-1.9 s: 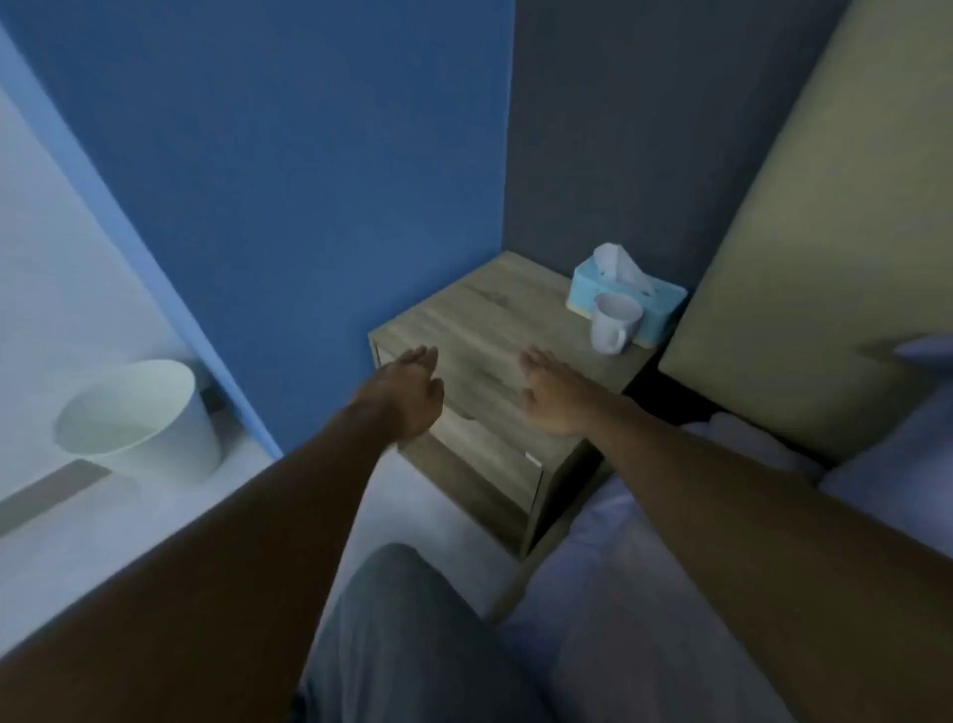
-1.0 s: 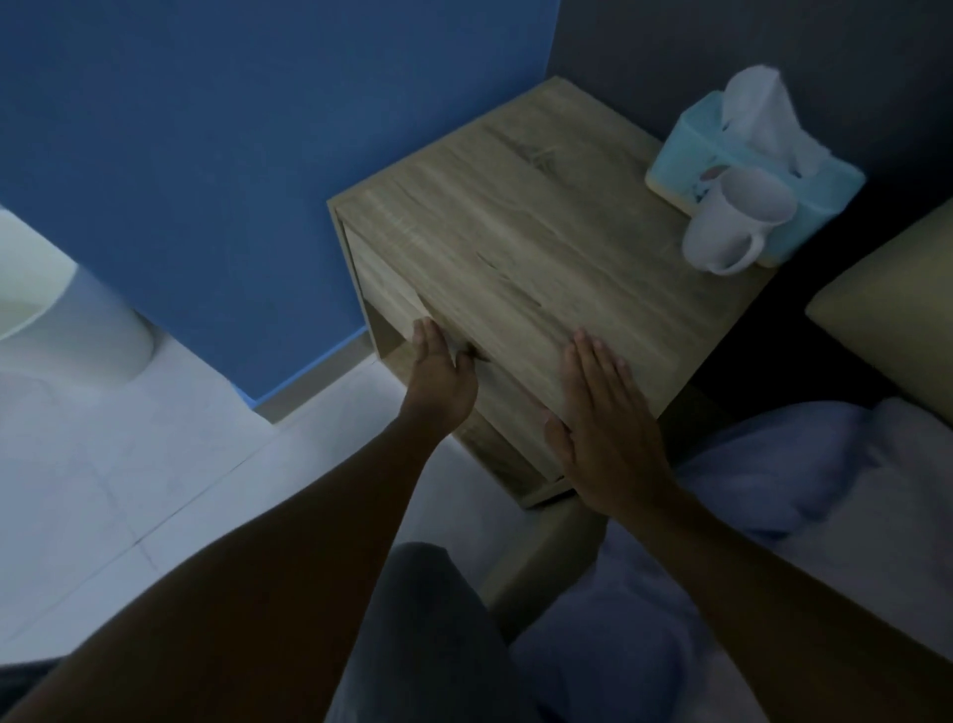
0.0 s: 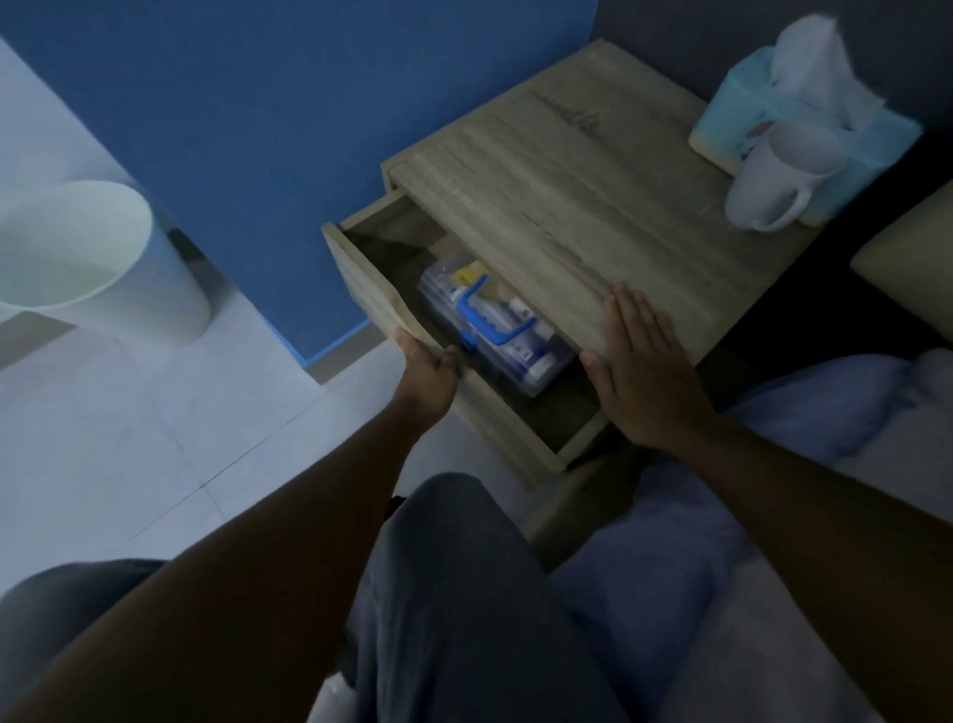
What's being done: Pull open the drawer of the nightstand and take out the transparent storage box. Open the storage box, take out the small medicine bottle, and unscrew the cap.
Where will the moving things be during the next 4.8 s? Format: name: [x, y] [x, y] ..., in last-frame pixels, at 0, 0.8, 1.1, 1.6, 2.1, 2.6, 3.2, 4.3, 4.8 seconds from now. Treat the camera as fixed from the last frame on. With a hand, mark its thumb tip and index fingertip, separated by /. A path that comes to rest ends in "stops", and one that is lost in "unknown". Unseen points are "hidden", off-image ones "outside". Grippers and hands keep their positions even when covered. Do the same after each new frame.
wooden nightstand drawer: [447, 358] [425, 393] [467, 391] stops
transparent storage box with blue handle: [496, 322] [496, 322] [441, 350] [454, 338] [454, 337] [416, 277] [472, 149] [484, 131] [483, 132]
left hand: [456, 351]/[404, 320] [412, 390]/[330, 320] [418, 364]/[397, 302] [415, 313]/[385, 268] [398, 298]/[390, 292] [333, 188]/[316, 196] [387, 68]/[375, 64] [421, 139]/[399, 63] [449, 127]/[445, 157]
right hand: [591, 353]/[615, 300] [536, 384]/[552, 321] [455, 410]/[483, 328] [460, 408]/[497, 315] [458, 411]/[515, 319] [413, 353]/[502, 243] [470, 208]/[548, 118] [526, 151]/[553, 107] [508, 165]/[552, 120]

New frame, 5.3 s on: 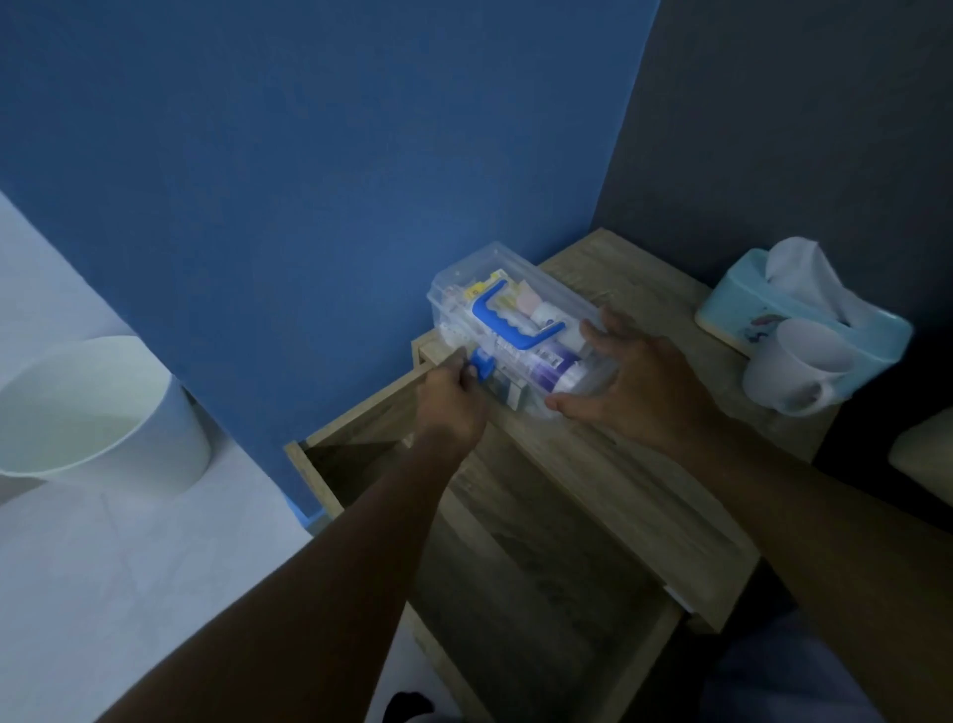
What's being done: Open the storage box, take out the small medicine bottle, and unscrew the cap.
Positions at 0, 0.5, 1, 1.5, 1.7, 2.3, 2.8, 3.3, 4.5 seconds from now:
transparent storage box with blue handle: [517, 328] [524, 335] [522, 331] [535, 337] [530, 333] [521, 335] [525, 338] [522, 328] [522, 328]
small clear medicine bottle: hidden hidden hidden hidden hidden hidden [548, 286] [631, 343] [638, 411]
pink bottle cap: hidden hidden [531, 298] [531, 298] [531, 298] [528, 297] [527, 286] [605, 336] [644, 427]
left hand: [468, 361]/[458, 340] [480, 381]/[455, 323] [477, 391]/[479, 311] [475, 377]/[480, 314] [470, 367]/[476, 309] [467, 368]/[475, 306] [468, 376]/[477, 308] [515, 339]/[518, 322] [614, 421]/[645, 423]
right hand: [545, 401]/[585, 327] [571, 352]/[584, 286] [594, 343]/[583, 297] [676, 286]/[717, 221] [662, 306]/[718, 250] [523, 303]/[518, 284] [529, 294]/[532, 284] [602, 350]/[582, 314] [647, 459]/[651, 385]

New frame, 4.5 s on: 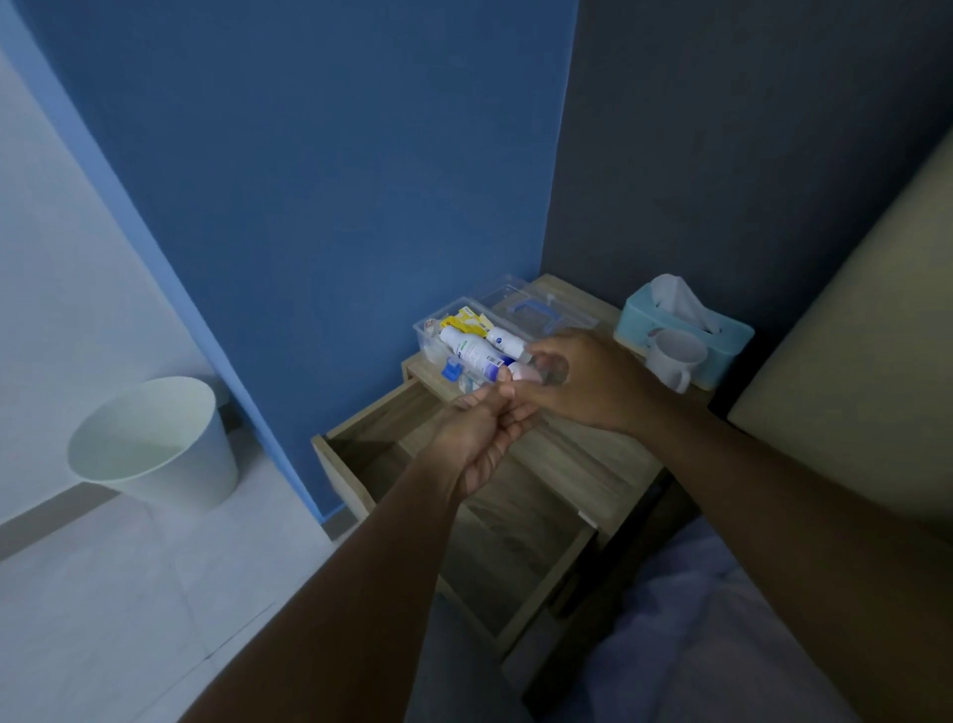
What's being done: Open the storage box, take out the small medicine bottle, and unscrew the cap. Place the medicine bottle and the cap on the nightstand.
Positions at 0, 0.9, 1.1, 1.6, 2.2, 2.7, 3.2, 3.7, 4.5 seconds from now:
small clear medicine bottle: [521, 376] [560, 406] [571, 413] [585, 416] stops
pink bottle cap: [509, 374] [630, 416] [632, 435] [624, 439] stops
white mug: [673, 359] [673, 359] [673, 359] [673, 359] [673, 359] [673, 359] [671, 351] [674, 356] [641, 377]
left hand: [509, 382]/[533, 386] [578, 411]/[561, 391] [582, 413]/[576, 402] [595, 413]/[589, 399] [599, 421]/[585, 396] [558, 448]/[555, 418] [565, 456]/[550, 427] stops
right hand: [509, 388]/[525, 359] [619, 429]/[628, 402] [630, 433]/[634, 423] [627, 450]/[636, 425] [623, 448]/[628, 421] [632, 447]/[638, 424] [660, 359]/[703, 332] [651, 352]/[703, 345] [621, 386]/[659, 361]

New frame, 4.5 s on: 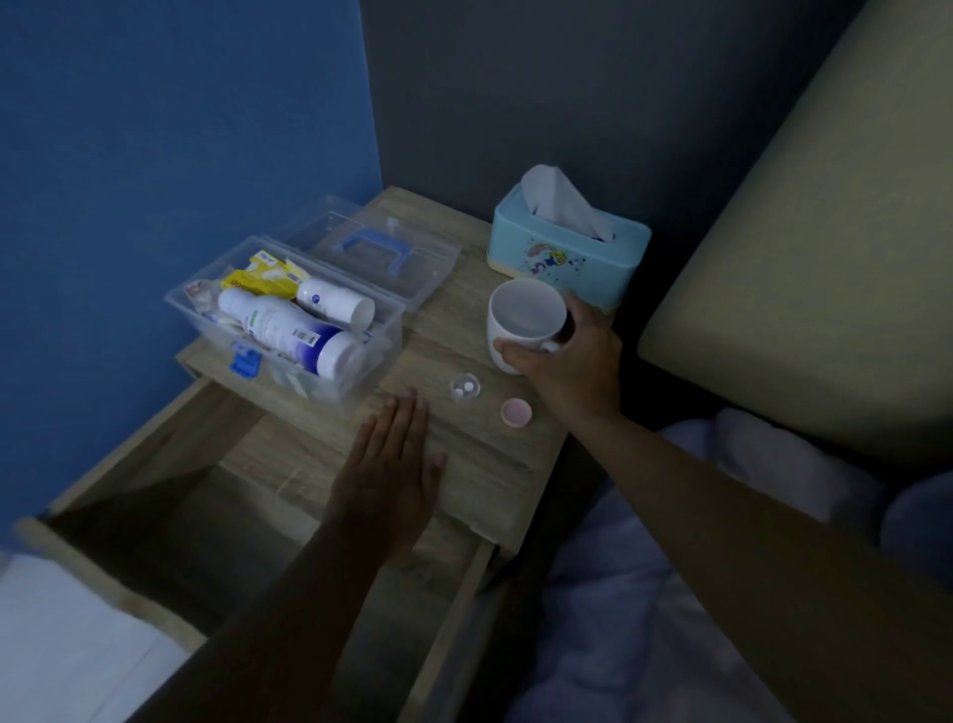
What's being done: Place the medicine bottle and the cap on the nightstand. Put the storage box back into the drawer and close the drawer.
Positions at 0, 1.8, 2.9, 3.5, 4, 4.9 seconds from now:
transparent storage box with blue handle: [290, 318] [297, 316] [283, 310] [277, 309] [278, 307] [268, 308]
left hand: [440, 455]/[422, 403] [253, 431]/[211, 338] [267, 419]/[225, 355] [237, 371]/[234, 362] [237, 353]/[222, 338] [187, 333]/[182, 316]
right hand: [501, 342]/[547, 296] [430, 263]/[438, 284] [314, 377]/[313, 326] [306, 362]/[308, 322] [309, 360]/[309, 321] [301, 337]/[318, 297]

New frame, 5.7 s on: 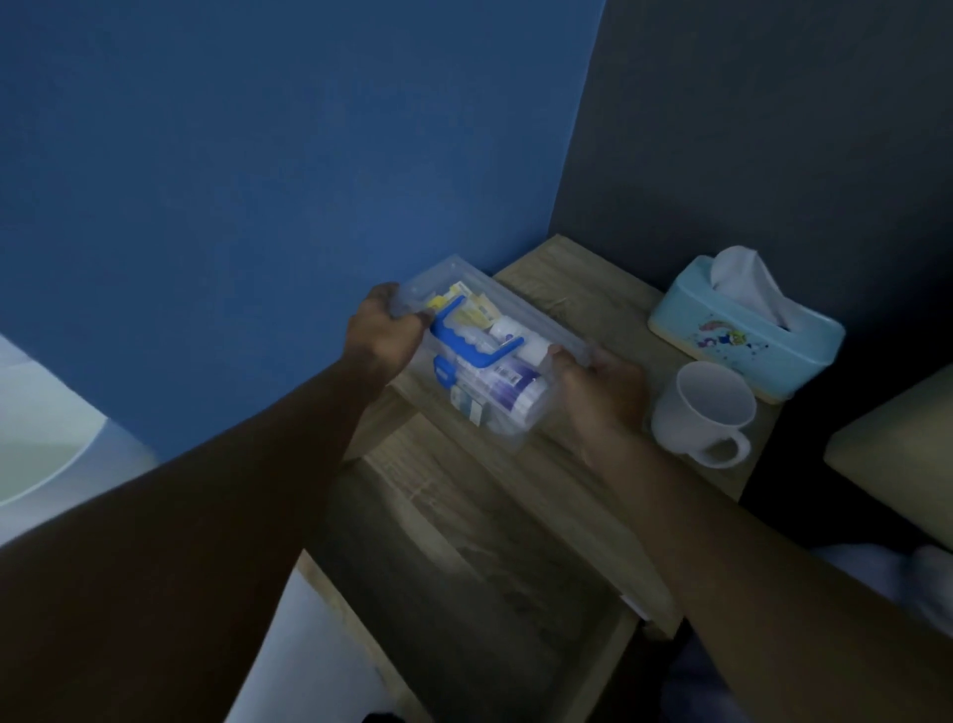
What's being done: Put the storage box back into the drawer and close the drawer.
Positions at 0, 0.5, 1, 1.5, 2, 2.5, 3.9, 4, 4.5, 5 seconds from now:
wooden nightstand drawer: [447, 566] [447, 566] [447, 566] [447, 566] [447, 566] [447, 566] [454, 534] [462, 523] [486, 507] [490, 506]
transparent storage box with blue handle: [487, 343] [458, 383] [427, 524] [433, 536] [438, 539] [437, 543] [483, 497] [483, 497] hidden hidden
left hand: [430, 306]/[403, 288] [368, 323]/[349, 320] [333, 463]/[317, 452] [361, 492]/[354, 474] [378, 506]/[362, 480] [382, 525]/[359, 471] [424, 530]/[384, 495] [440, 515]/[399, 482] [479, 469]/[432, 448] [486, 468]/[441, 440]
right hand: [554, 348]/[566, 349] [553, 384]/[594, 362] [510, 562]/[523, 541] [493, 572]/[537, 543] [498, 564]/[535, 543] [510, 561]/[535, 532] [602, 576]/[593, 521] [600, 577]/[593, 521] [595, 583]/[591, 522] [609, 595]/[594, 523]

